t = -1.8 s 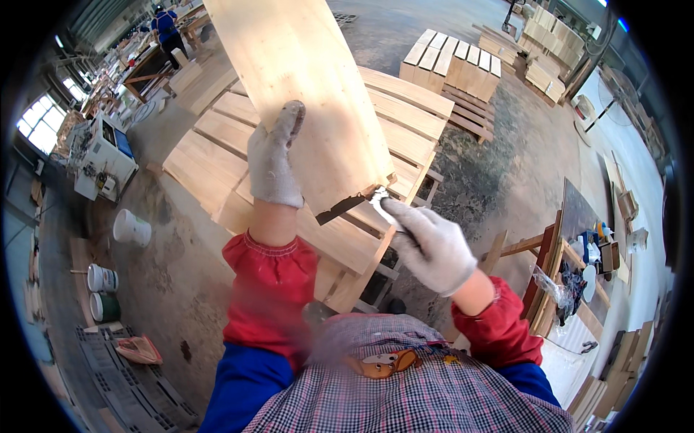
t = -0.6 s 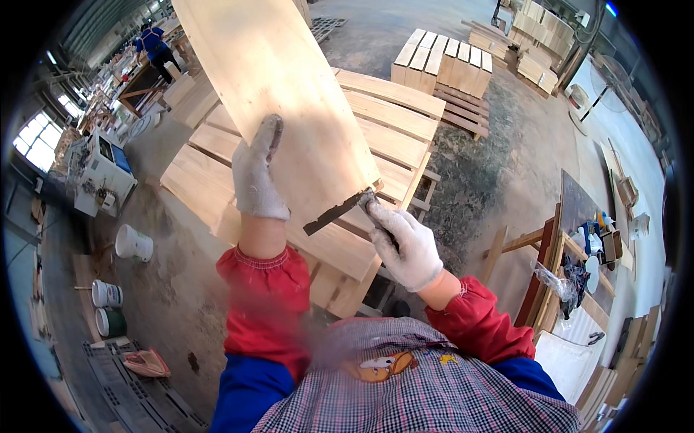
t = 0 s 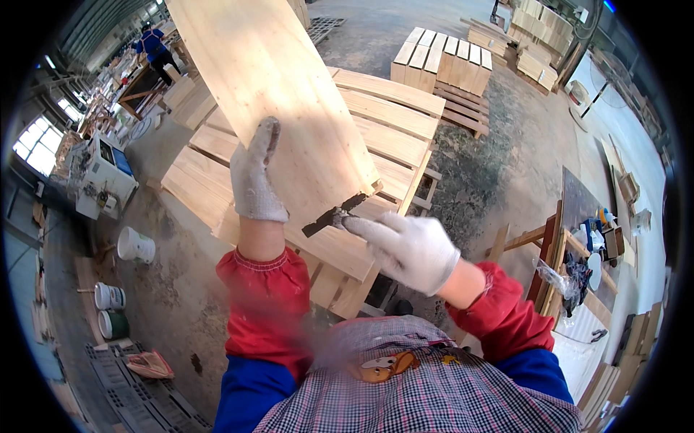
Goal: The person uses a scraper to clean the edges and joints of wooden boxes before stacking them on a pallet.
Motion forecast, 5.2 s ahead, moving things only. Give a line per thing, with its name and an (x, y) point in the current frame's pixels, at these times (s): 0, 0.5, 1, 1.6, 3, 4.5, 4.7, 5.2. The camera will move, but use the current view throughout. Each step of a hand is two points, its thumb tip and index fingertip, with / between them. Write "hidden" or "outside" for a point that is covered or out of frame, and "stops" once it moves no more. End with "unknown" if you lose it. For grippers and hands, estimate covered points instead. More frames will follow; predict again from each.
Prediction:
metal scraper with wooden handle: (356, 225) (383, 200) (384, 230) (383, 209) (393, 195) (330, 249) (338, 226) (399, 189)
left hand: (265, 120)/(273, 114) (262, 122)/(270, 115) (252, 116)/(261, 110) (257, 120)/(273, 114) (246, 122)/(256, 115) (261, 118)/(271, 113) (261, 120)/(274, 113) (255, 127)/(267, 119)
right hand: (384, 249)/(359, 220) (401, 226)/(388, 198) (386, 246)/(378, 222) (405, 236)/(387, 203) (401, 213)/(392, 186) (361, 271)/(334, 243) (390, 245)/(343, 218) (425, 209)/(399, 183)

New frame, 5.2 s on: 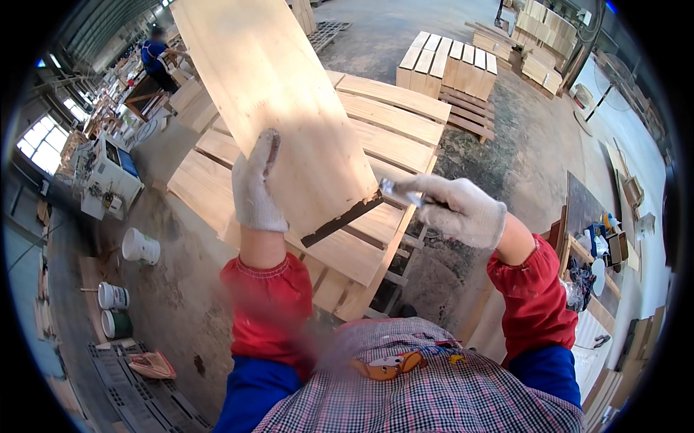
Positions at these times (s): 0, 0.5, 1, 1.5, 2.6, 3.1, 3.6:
wooden box frame: (287, 119) (278, 116) (264, 132) (265, 136) (269, 141) (274, 151) (356, 229)
metal scraper with wooden handle: (407, 196) (434, 188) (305, 154) (301, 159) (309, 169) (326, 183) (510, 275)
left hand: (265, 133)/(277, 125) (291, 163)/(299, 151) (343, 215)/(351, 207) (353, 222)/(357, 214) (360, 228)/(362, 219) (367, 239)/(368, 220) (381, 297)/(381, 283)
right hand: (432, 216)/(406, 190) (450, 211)/(425, 178) (331, 197)/(306, 139) (319, 200)/(298, 161) (332, 215)/(316, 168) (353, 232)/(331, 190) (518, 266)/(515, 254)

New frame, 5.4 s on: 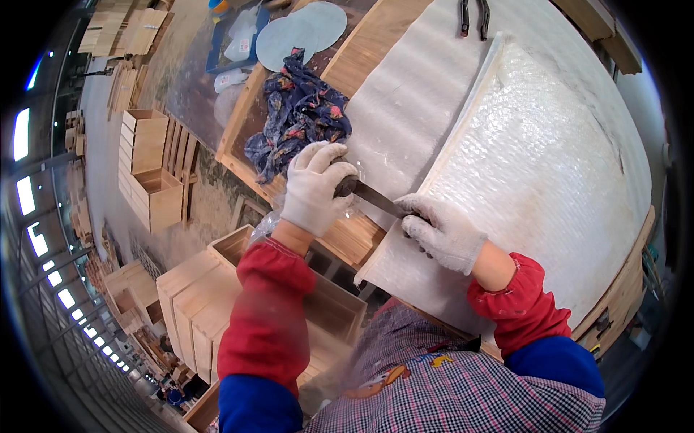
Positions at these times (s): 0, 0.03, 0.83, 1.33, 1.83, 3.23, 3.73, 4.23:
wooden box frame: (204, 411) (204, 411) (204, 411) (204, 411) (204, 411) (212, 422) stops
metal scraper with wooden handle: (390, 205) (390, 204) (388, 196) (406, 216) (249, 381) outside outside outside
clear plastic bag of dark putty: (338, 186) (338, 185) (327, 197) (291, 216) (264, 281) stops
left hand: (344, 195)/(351, 173) (344, 195)/(352, 173) (354, 197)/(359, 174) (345, 204)/(317, 158) (333, 357)/(327, 343) outside/(230, 427) stops
right hand: (409, 222)/(399, 207) (409, 222)/(398, 205) (414, 203)/(402, 196) (411, 211)/(391, 201) (257, 387)/(235, 372) outside outside outside

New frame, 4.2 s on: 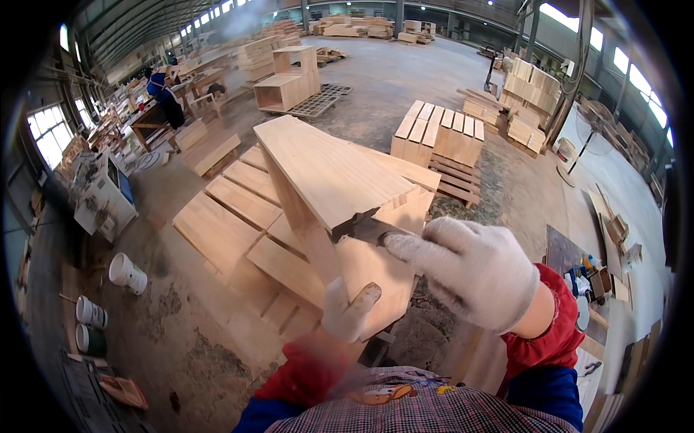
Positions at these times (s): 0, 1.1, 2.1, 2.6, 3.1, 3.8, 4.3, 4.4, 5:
metal scraper with wooden handle: (390, 236) (392, 247) (444, 212) (402, 237) (468, 208) (422, 246) (401, 252) (385, 257) (428, 215)
left hand: (374, 289)/(382, 272) (371, 292)/(381, 276) (366, 288)/(373, 290) (366, 290)/(370, 275) (360, 296)/(363, 289) (371, 294)/(378, 274) (371, 294)/(379, 274) (372, 294)/(380, 275) (369, 285)/(377, 283)
right hand: (440, 274)/(402, 238) (435, 279)/(407, 250) (459, 237)/(445, 207) (437, 275)/(415, 248) (491, 241)/(477, 203) (437, 275)/(423, 243) (438, 282)/(415, 254) (429, 295)/(401, 265) (473, 257)/(442, 222)

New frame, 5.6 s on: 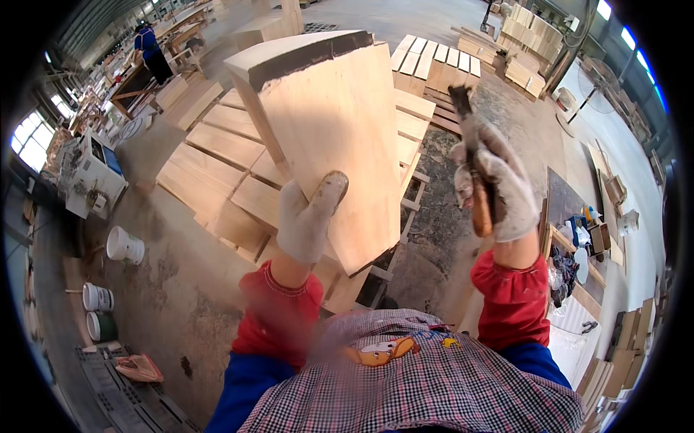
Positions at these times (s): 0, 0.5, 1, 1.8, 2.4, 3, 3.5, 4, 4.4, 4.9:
wooden box frame: (325, 141) (337, 161) (354, 163) (435, 197) (489, 185) (566, 92) (513, 80) (462, 80) (443, 76) (439, 73)
metal scraper with wooden handle: (473, 162) (447, 258) (446, 264) hidden hidden (562, 213) (527, 105) (469, 95) (450, 89) (445, 86)
left hand: (336, 181)/(344, 185) (426, 257)/(419, 224) (290, 90)/(310, 85) (515, 311)/(527, 283) (555, 256)/(553, 247) (561, 126)/(563, 120) (516, 104)/(513, 109) (431, 99)/(427, 102) (443, 94)/(442, 102) (444, 88)/(442, 97)
right hand: (482, 152)/(465, 120) (447, 214)/(436, 205) (447, 227)/(444, 218) (506, 247)/(502, 241) (528, 246)/(525, 242) (562, 208)/(562, 207) (524, 99)/(521, 97) (464, 94)/(462, 89) (447, 89)/(443, 86) (441, 86)/(438, 84)

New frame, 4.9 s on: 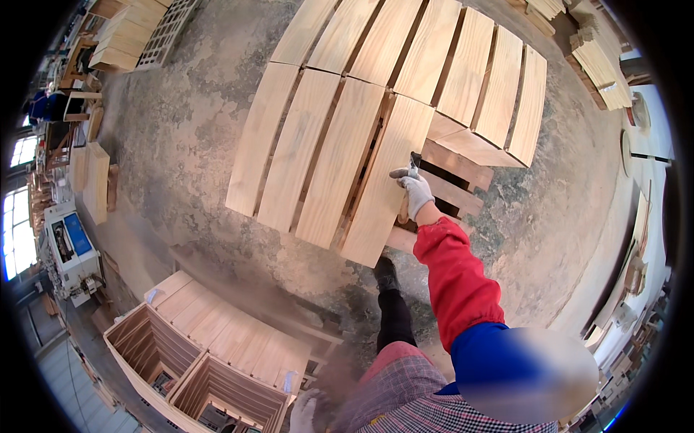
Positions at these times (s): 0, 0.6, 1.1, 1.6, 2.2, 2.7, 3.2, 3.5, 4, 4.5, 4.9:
metal scraper with wooden handle: (411, 182) (407, 179) (416, 162) (412, 281) (427, 248) (396, 243) (395, 247) stops
left hand: (313, 400)/(316, 390) (318, 397)/(322, 389) (336, 408)/(335, 399) (335, 419)/(334, 413) (325, 280)/(321, 267) (293, 206)/(269, 175) (297, 216)/(276, 178) unknown
right hand: (399, 183)/(392, 174) (397, 179)/(389, 172) (404, 160)/(396, 149) (406, 266)/(404, 257) (416, 241)/(412, 231) (388, 233)/(391, 224) (388, 238)/(390, 229) stops

